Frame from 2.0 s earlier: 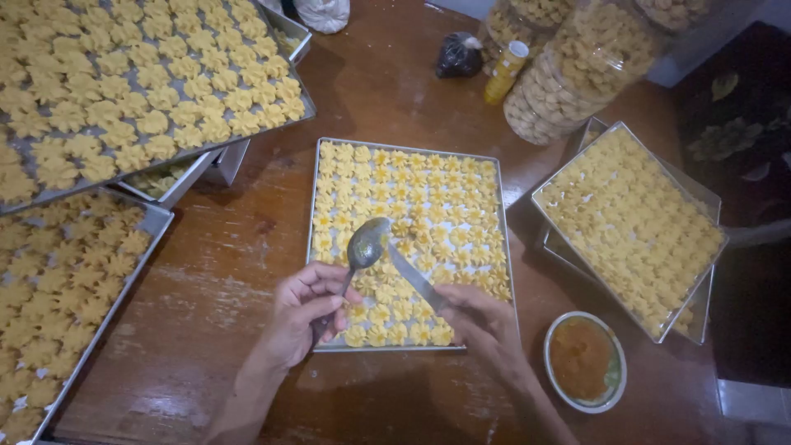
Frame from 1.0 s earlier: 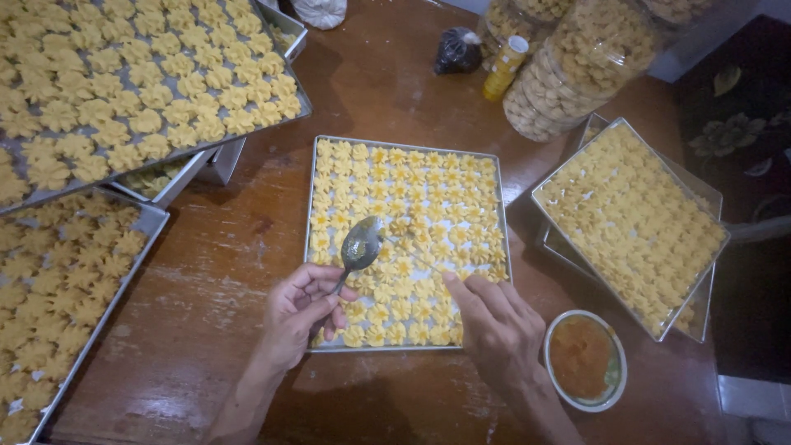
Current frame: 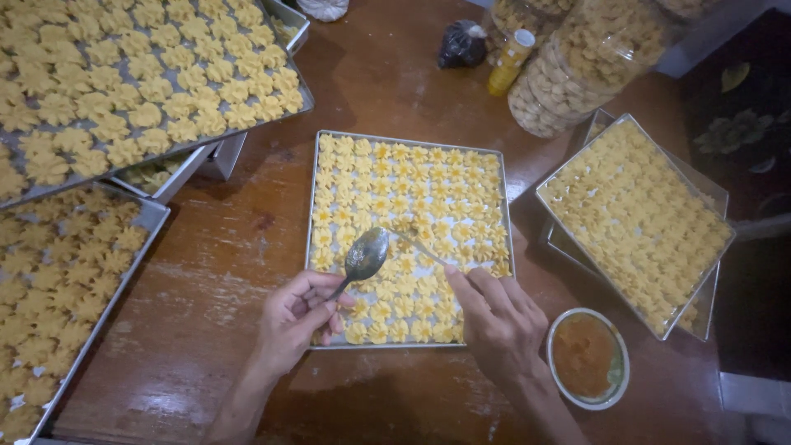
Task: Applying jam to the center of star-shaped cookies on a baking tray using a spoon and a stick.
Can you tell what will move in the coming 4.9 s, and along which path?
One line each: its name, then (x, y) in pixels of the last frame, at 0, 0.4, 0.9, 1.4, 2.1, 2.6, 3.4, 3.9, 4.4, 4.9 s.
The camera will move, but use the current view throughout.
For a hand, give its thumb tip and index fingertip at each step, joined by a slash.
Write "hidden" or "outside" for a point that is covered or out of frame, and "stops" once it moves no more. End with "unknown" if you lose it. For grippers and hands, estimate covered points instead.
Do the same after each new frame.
metal spoon: (356, 271) (316, 248) (316, 253) (318, 252) (319, 253) (321, 253) (336, 251) (353, 248) (359, 245) (359, 246)
table knife: (433, 256) (435, 275) (426, 289) (425, 288) (431, 289) (432, 290) (421, 272) (411, 275) (419, 264) (424, 260)
left hand: (336, 303)/(343, 284) (304, 287)/(306, 263) (304, 289)/(306, 265) (304, 290)/(307, 264) (307, 289)/(309, 265) (307, 288)/(310, 264) (319, 285)/(323, 267) (335, 281)/(342, 265) (340, 279)/(347, 260) (343, 278)/(347, 262)
right hand: (474, 277)/(449, 270) (469, 301)/(454, 294) (463, 315)/(450, 307) (460, 310)/(442, 298) (465, 308)/(454, 301) (469, 310)/(454, 302) (463, 291)/(442, 279) (458, 288)/(433, 276) (455, 275)/(438, 268) (464, 271)/(443, 264)

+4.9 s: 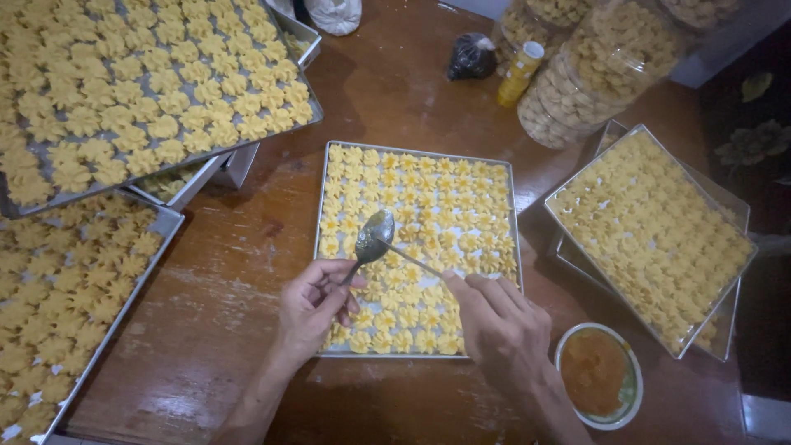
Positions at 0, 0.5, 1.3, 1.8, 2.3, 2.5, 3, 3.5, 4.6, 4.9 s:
metal spoon: (366, 253) (364, 256) (368, 263) (359, 260) (360, 267) (361, 269) (362, 281) (347, 289) (331, 275) (332, 275)
table knife: (428, 268) (430, 262) (432, 276) (428, 290) (435, 273) (436, 271) (439, 273) (444, 273) (429, 319) (429, 316)
left hand: (349, 285)/(353, 269) (344, 288)/(352, 268) (353, 302)/(357, 279) (344, 300)/(349, 279) (343, 299)/(349, 281) (339, 301)/(348, 282) (339, 312)/(348, 290) (325, 322)/(332, 303) (315, 305)/(320, 288) (316, 308)/(322, 287)
right hand: (467, 280)/(447, 273) (459, 276)/(449, 271) (454, 295)/(449, 273) (452, 308)/(444, 284) (478, 295)/(454, 287) (476, 296)/(454, 287) (473, 294)/(454, 285) (478, 294)/(458, 291) (468, 341)/(449, 325) (468, 337)/(446, 321)

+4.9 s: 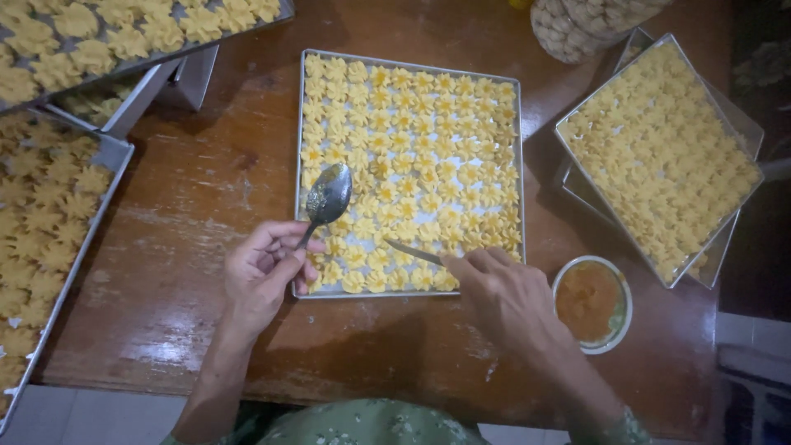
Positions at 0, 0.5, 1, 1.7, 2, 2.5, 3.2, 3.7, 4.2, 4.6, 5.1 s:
metal spoon: (319, 215) (320, 215) (333, 212) (362, 213) (361, 214) (360, 216) (366, 226) (362, 223) (367, 218) (361, 215) (365, 210)
table knife: (428, 257) (432, 257) (440, 243) (440, 220) (447, 216) (447, 215) (460, 211) (455, 232) (418, 256) (433, 241) (418, 257)
left hand: (303, 252)/(309, 229) (302, 251)/(307, 227) (316, 248)/(321, 226) (335, 243)/(346, 225) (332, 244)/(344, 226) (335, 245)/(343, 226) (337, 254)/(350, 236) (339, 256)/(347, 236) (345, 250)/(353, 229) (342, 250)/(349, 227) (337, 250)/(344, 220)
right hand: (469, 279)/(446, 262) (471, 273)/(477, 279) (489, 264)/(463, 238) (489, 241)/(465, 226) (493, 236)/(470, 222) (496, 236)/(468, 224) (503, 240)/(479, 221) (496, 253)/(478, 249) (462, 282)/(438, 263) (479, 275)/(453, 253) (447, 287)/(436, 268)

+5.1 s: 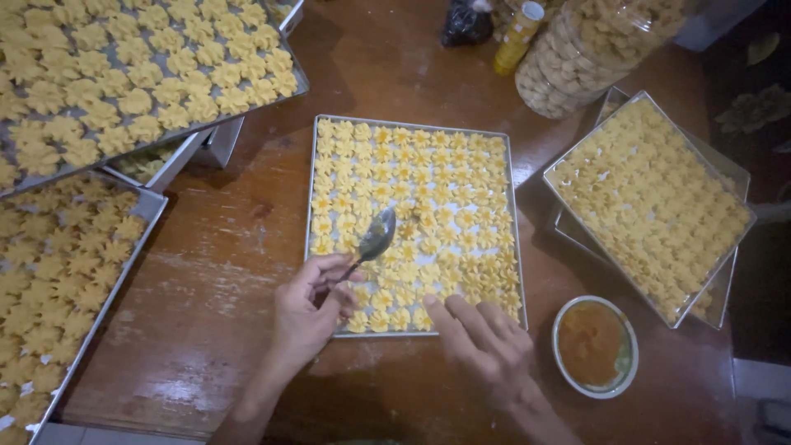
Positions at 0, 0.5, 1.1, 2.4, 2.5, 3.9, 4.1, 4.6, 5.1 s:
metal spoon: (368, 251) (377, 245) (367, 247) (359, 250) (362, 252) (341, 260) (329, 252) stops
table knife: (413, 290) (404, 278) (422, 275) (435, 277) (435, 276) (449, 278) (440, 289) (411, 294) (411, 295)
left hand: (343, 288)/(350, 260) (345, 276)/(330, 227) (346, 282)/(342, 244) (342, 284)/(341, 256) (345, 286)/(344, 258) (322, 290)/(319, 264) (315, 284)/(310, 260) (308, 285)/(304, 254) (309, 286)/(306, 255)
right hand: (440, 318)/(430, 300) (430, 293)/(420, 292) (447, 287)/(438, 286) (476, 302)/(455, 293) (479, 305)/(454, 291) (487, 297)/(467, 290) (490, 310)/(459, 301) (443, 316)/(428, 303) (444, 318)/(431, 301)

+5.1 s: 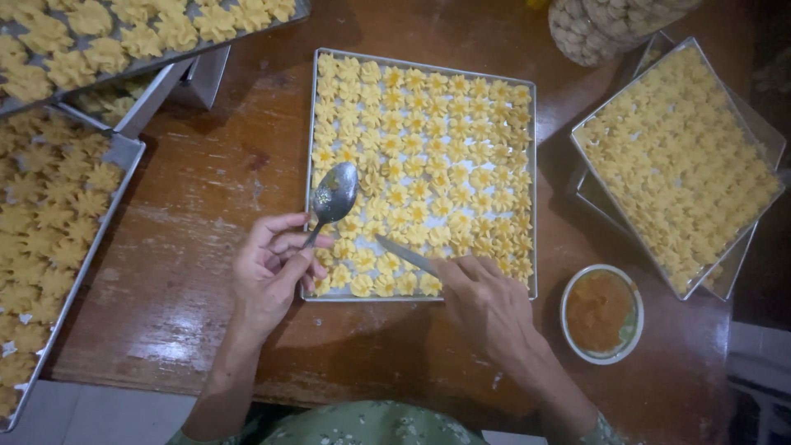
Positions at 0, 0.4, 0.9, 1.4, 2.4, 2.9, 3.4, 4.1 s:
metal spoon: (325, 215) (327, 214) (327, 214) (356, 206) (359, 210) (362, 212) (354, 224) (329, 215)
table knife: (418, 261) (420, 263) (427, 255) (437, 224) (434, 230) (436, 228) (441, 217) (419, 234)
left hand: (308, 250)/(305, 216) (309, 250)/(304, 216) (312, 247)/(308, 219) (330, 238)/(331, 211) (329, 244)/(332, 214) (329, 246)/(333, 215) (325, 254)/(327, 224) (309, 249)/(302, 215)
right hand: (452, 286)/(438, 269) (455, 289)/(441, 275) (467, 273)/(445, 259) (496, 247)/(465, 232) (480, 250)/(457, 237) (487, 249)/(460, 235) (493, 239)/(463, 226) (460, 259)/(442, 246)

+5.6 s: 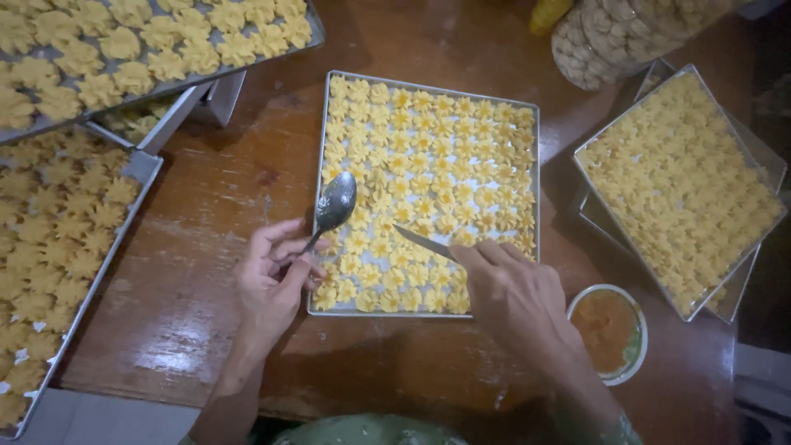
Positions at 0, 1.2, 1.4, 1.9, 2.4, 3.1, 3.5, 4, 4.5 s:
metal spoon: (325, 222) (327, 223) (328, 223) (330, 223) (361, 228) (371, 232) (362, 231) (360, 234) (375, 250)
table knife: (435, 247) (424, 246) (424, 246) (428, 244) (407, 254) (417, 250) (405, 265) (417, 261) (435, 230)
left hand: (309, 256)/(299, 221) (310, 256)/(301, 221) (310, 256)/(301, 222) (324, 253)/(306, 225) (327, 269)/(327, 240) (339, 266)/(339, 249) (343, 265)/(334, 246) (345, 267)/(341, 254) (351, 274)/(354, 263)
right hand: (479, 273)/(457, 260) (469, 265)/(442, 253) (467, 266)/(441, 254) (468, 266)/(448, 249) (458, 269)/(430, 258) (444, 268)/(431, 251) (441, 283)/(420, 272) (442, 271)/(434, 262) (477, 250)/(451, 234)

